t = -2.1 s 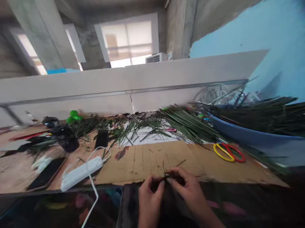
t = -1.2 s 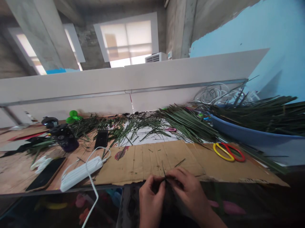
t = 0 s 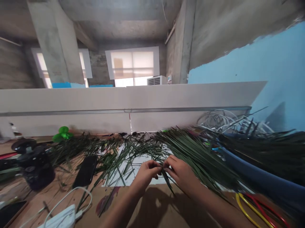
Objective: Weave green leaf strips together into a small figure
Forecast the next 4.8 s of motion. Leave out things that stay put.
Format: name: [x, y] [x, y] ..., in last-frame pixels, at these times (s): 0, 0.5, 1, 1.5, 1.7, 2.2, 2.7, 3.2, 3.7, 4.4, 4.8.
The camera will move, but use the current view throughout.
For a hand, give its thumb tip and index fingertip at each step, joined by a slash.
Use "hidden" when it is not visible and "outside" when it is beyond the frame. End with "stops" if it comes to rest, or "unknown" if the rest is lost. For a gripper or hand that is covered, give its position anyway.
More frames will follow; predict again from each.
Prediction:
woven green leaf figure: [163, 168] [158, 164] [156, 164] [153, 163] stops
small pink-handled snips: [176, 162] [176, 162] [170, 159] [172, 162] [171, 163] [167, 164] [159, 169] stops
left hand: [162, 168]/[161, 169] [158, 166]/[157, 165] [155, 165]/[154, 166] [152, 164]/[151, 165] [151, 164]/[150, 165] [151, 164]/[150, 165] [152, 164]/[151, 165] stops
right hand: [166, 167]/[165, 170] [159, 162]/[161, 165] [170, 157]/[168, 158] [177, 163]/[170, 160] [176, 163]/[171, 163] [164, 163]/[164, 164] [157, 170]/[155, 172] [156, 171]/[154, 172] [157, 171]/[154, 173] [156, 168]/[153, 170] [156, 168]/[154, 172]

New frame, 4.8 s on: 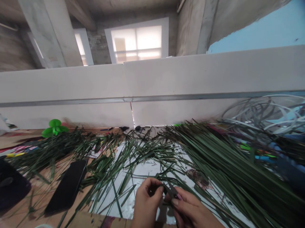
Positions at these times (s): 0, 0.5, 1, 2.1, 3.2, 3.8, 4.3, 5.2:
small pink-handled snips: [175, 193] [176, 193] [185, 182] [175, 193] stops
right hand: [169, 198]/[165, 200] [170, 198]/[165, 197] [175, 184]/[173, 184] [172, 197]/[173, 202] [169, 199]/[170, 204] [169, 198]/[168, 203] [169, 197]/[168, 201] [170, 198]/[169, 204]

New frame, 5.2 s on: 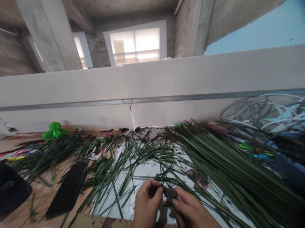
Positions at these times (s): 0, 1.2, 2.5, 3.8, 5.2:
woven green leaf figure: [163, 182] [166, 183] [171, 183] [170, 183] [171, 186]
small pink-handled snips: [175, 194] [187, 183] [195, 178] hidden hidden
left hand: [163, 187]/[162, 188] [166, 189]/[163, 190] [176, 187]/[171, 187] [173, 189]/[169, 189] [167, 189]/[169, 192]
right hand: [169, 198]/[169, 204] [175, 182]/[176, 186] [182, 177]/[174, 172] [176, 188]/[177, 193] [178, 177]/[177, 183]

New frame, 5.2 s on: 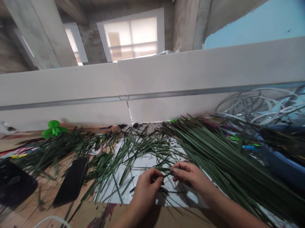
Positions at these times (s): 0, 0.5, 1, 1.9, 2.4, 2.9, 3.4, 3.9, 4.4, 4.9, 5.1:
woven green leaf figure: [165, 175] [165, 178] [167, 184] [169, 183] [168, 181] [168, 185] [169, 185] [168, 185] [166, 184] stops
left hand: [162, 178]/[163, 180] [160, 182]/[165, 181] [170, 183]/[163, 183] [165, 189]/[169, 190] [164, 189]/[168, 187] [162, 188]/[166, 187] [162, 184]/[169, 185] [162, 186]/[166, 186] stops
right hand: [171, 168]/[171, 173] [169, 175]/[171, 178] [170, 186]/[167, 188] [168, 180]/[168, 175] [169, 180]/[168, 178] [170, 182]/[167, 179] [170, 179]/[170, 180] [170, 181]/[168, 181] [170, 184]/[167, 182] stops

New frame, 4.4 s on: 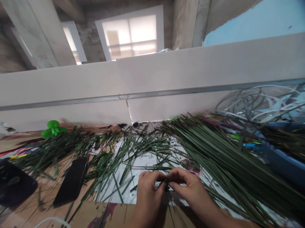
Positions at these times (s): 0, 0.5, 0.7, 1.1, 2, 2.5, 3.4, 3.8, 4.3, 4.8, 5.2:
woven green leaf figure: [167, 183] [167, 181] [167, 182] [166, 182] [169, 181] [169, 181] [169, 178] stops
right hand: [170, 183]/[167, 181] [170, 184]/[168, 180] [171, 185]/[168, 180] [171, 183]/[166, 183] [172, 178]/[169, 180] [172, 178]/[171, 182] [173, 175]/[170, 178] [172, 174]/[169, 176] [172, 175]/[169, 177] [174, 169]/[173, 172] [171, 174]/[171, 176]

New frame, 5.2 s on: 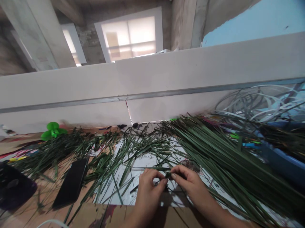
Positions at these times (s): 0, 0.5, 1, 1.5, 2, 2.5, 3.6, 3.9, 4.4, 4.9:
left hand: [164, 180]/[165, 183] [164, 180]/[164, 183] [162, 180]/[163, 182] [166, 183]/[166, 184] [167, 182]/[165, 184] [165, 173]/[161, 172] [163, 179]/[168, 178] [166, 179]/[164, 179] [161, 178]/[161, 176] [162, 178]/[165, 177]
right hand: [171, 175]/[170, 177] [173, 171]/[173, 173] [173, 172]/[166, 165] [175, 179]/[170, 180] [176, 178]/[173, 179] [177, 162]/[173, 162] [168, 178]/[174, 184] [169, 184]/[171, 188] [173, 170]/[177, 177] [171, 169]/[174, 177]

